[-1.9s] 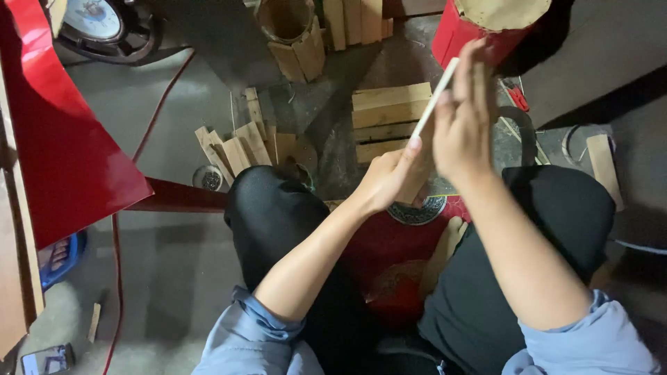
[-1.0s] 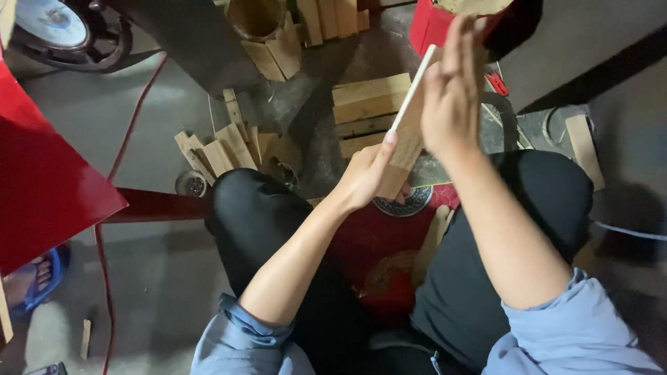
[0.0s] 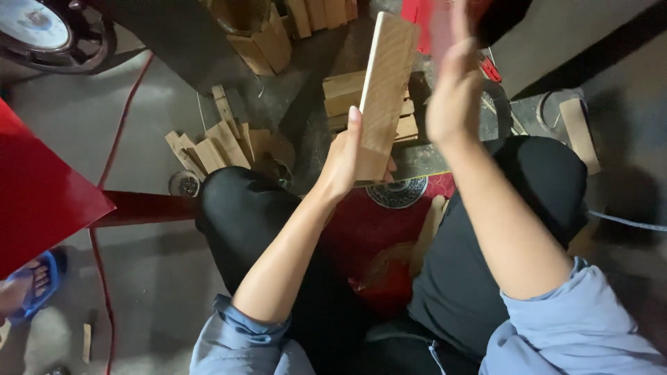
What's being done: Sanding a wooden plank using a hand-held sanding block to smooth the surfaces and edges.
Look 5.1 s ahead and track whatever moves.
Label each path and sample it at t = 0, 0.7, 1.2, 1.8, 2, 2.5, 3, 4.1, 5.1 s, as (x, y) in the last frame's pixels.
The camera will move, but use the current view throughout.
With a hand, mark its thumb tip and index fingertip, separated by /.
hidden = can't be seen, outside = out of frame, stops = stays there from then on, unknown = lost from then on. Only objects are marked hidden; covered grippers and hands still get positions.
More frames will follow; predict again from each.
light wooden plank: (384, 98) (390, 102) (396, 107) (400, 100) (414, 107) (397, 101) (391, 105) (414, 101) (410, 101)
maroon sandpaper piece: (442, 36) (427, 90) (433, 84) (412, 92) (410, 80) (388, 86) (434, 83) (402, 83) (401, 83)
left hand: (355, 107)/(393, 160) (363, 113)/(403, 160) (371, 118)/(404, 178) (383, 126)/(395, 146) (398, 142)/(403, 146) (385, 130)/(388, 148) (355, 118)/(412, 134) (398, 133)/(389, 163) (397, 132)/(390, 156)
right hand: (464, 38)/outside (440, 45)/(382, 47) (457, 42)/(399, 38) (447, 56)/(392, 73) (463, 52)/(430, 52) (434, 67)/(384, 72) (475, 42)/(422, 41) (443, 61)/(412, 55) (453, 63)/(412, 58)

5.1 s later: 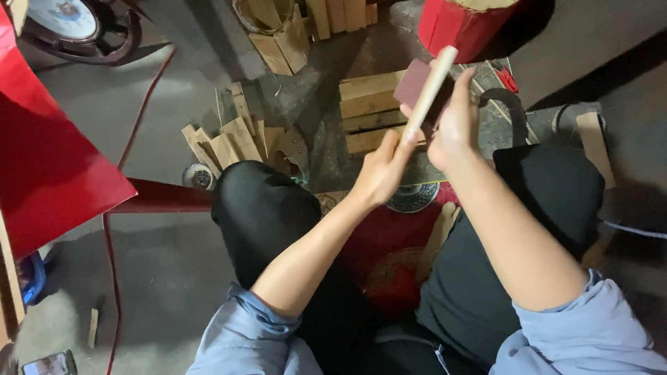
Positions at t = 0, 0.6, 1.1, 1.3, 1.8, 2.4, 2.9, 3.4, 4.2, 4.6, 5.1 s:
light wooden plank: (427, 104) (442, 116) (442, 113) (425, 99) (423, 94) (445, 107) (436, 103) stops
left hand: (413, 133)/(403, 158) (428, 151)/(415, 160) (426, 151)/(414, 156) (410, 133)/(403, 150) (407, 129)/(399, 156) (421, 146)/(417, 166) (416, 141)/(431, 148) (414, 138)/(414, 167) (414, 137)/(423, 162) (415, 139)/(420, 164) (414, 138)/(416, 167)
right hand: (473, 68)/(431, 62) (450, 65)/(437, 59) (468, 58)/(430, 46) (450, 66)/(421, 55) (465, 67)/(421, 53) (484, 57)/(423, 53) (482, 60)/(420, 56) (484, 59)/(419, 55) (481, 59)/(416, 60) stops

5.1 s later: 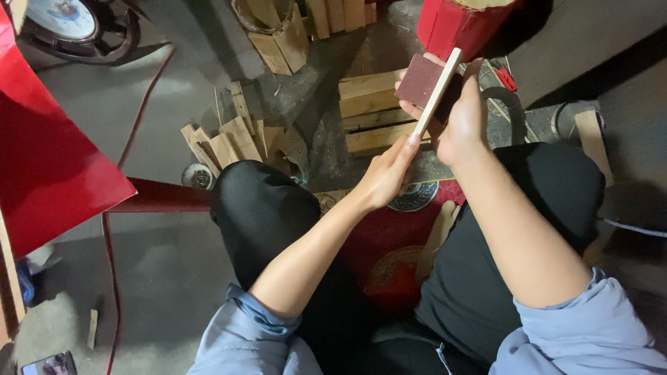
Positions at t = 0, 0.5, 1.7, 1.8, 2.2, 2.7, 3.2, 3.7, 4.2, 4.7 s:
light wooden plank: (435, 100) (434, 100) (435, 105) (428, 100) (435, 108) (436, 107) (427, 100) (441, 112) (445, 118) (441, 114)
maroon sandpaper piece: (423, 83) (423, 83) (428, 72) (421, 71) (429, 71) (428, 70) (420, 70) (431, 73) stops
left hand: (415, 136)/(416, 165) (415, 136)/(416, 165) (419, 141)/(396, 154) (414, 135)/(394, 150) (419, 143)/(396, 159) (419, 141)/(400, 156) (413, 135)/(396, 154) (425, 149)/(406, 154) (428, 155)/(408, 159) (426, 151)/(404, 155)
right hand: (480, 59)/(418, 58) (478, 58)/(420, 58) (484, 58)/(444, 43) (482, 59)/(437, 43) (491, 58)/(441, 40) (487, 58)/(441, 42) (478, 58)/(431, 45) (481, 57)/(439, 43) (500, 61)/(443, 42) (482, 58)/(444, 43)

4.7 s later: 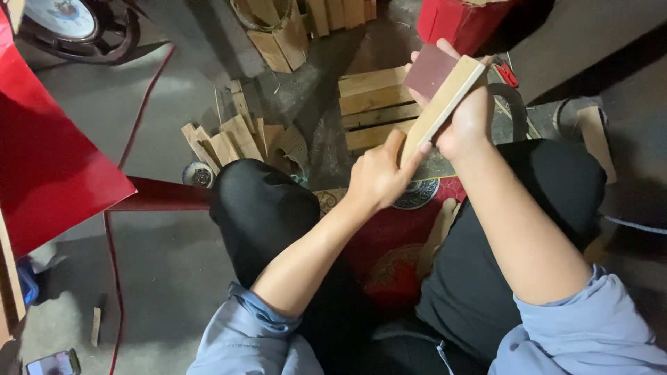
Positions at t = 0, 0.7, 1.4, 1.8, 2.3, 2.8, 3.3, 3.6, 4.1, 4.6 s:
light wooden plank: (441, 110) (452, 120) (437, 106) (431, 101) (391, 80) (422, 92) (430, 98) (441, 106) (388, 82) (413, 90)
maroon sandpaper piece: (431, 72) (438, 74) (426, 70) (416, 67) (432, 66) (420, 61) (423, 61) (429, 66) hidden hidden
left hand: (425, 148)/(404, 152) (432, 159)/(411, 156) (420, 145)/(407, 150) (416, 141)/(402, 151) (386, 121)/(387, 143) (407, 133)/(397, 148) (412, 138)/(404, 141) (421, 148)/(407, 155) (380, 109)/(400, 143) (385, 75)/(442, 131)
right hand: (482, 53)/(443, 39) (488, 51)/(440, 35) (492, 54)/(437, 37) (482, 53)/(433, 38) (475, 49)/(435, 39) (471, 51)/(431, 43) (465, 51)/(435, 44) (473, 52)/(435, 41) (467, 49)/(437, 38) (420, 69)/(420, 80)

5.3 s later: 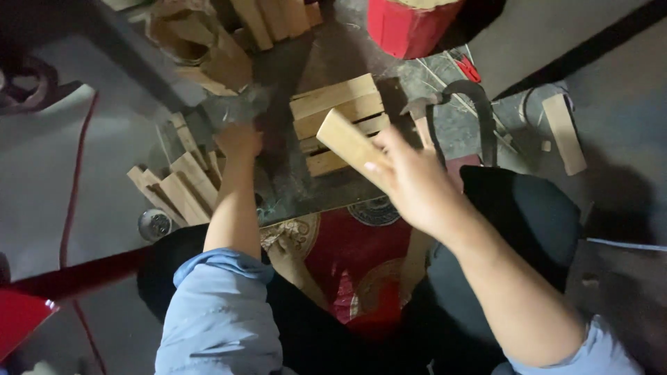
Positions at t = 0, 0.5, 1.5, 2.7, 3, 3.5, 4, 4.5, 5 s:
light wooden plank: (360, 151) (334, 169) (425, 114) (436, 111) (426, 138) (418, 119) (435, 125) (432, 118) (442, 129)
maroon sandpaper piece: hidden hidden (412, 117) (507, 52) (450, 59) (436, 55) (467, 49) (462, 42) (476, 40)
left hand: (257, 132)/(247, 136) (248, 150)/(239, 148) (384, 96)/(376, 94) (436, 150)/(441, 126) (438, 147)/(444, 129) (419, 121)/(429, 100) (425, 132)/(435, 104) (423, 133)/(430, 102) (433, 143)/(442, 117)
right hand: (368, 170)/(369, 153) (349, 188)/(349, 176) (461, 75)/(419, 90) (520, 40)/(516, 55) (435, 86)/(453, 60) (434, 73)/(440, 32) (460, 64)/(472, 24) (467, 60)/(470, 18) (486, 50)/(481, 16)

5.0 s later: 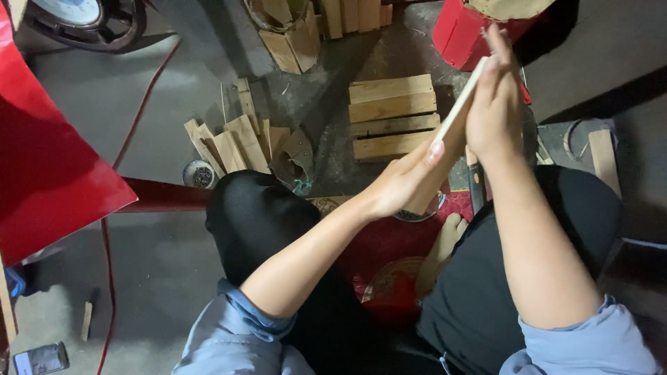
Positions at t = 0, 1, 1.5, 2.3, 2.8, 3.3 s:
light wooden plank: (448, 133) (434, 135) (429, 134) (433, 134) (442, 140) (436, 136)
maroon sandpaper piece: (488, 47) (463, 57) (456, 70) (462, 70) (476, 56) (465, 58)
left hand: (440, 146)/(449, 122) (429, 140)/(439, 113) (423, 135)/(436, 111) (428, 142)/(440, 114) (435, 147)/(445, 119) (428, 144)/(441, 112)
right hand: (497, 58)/(494, 24) (462, 82)/(470, 47) (451, 88)/(465, 52) (457, 88)/(473, 49) (479, 70)/(486, 37) (466, 86)/(474, 44)

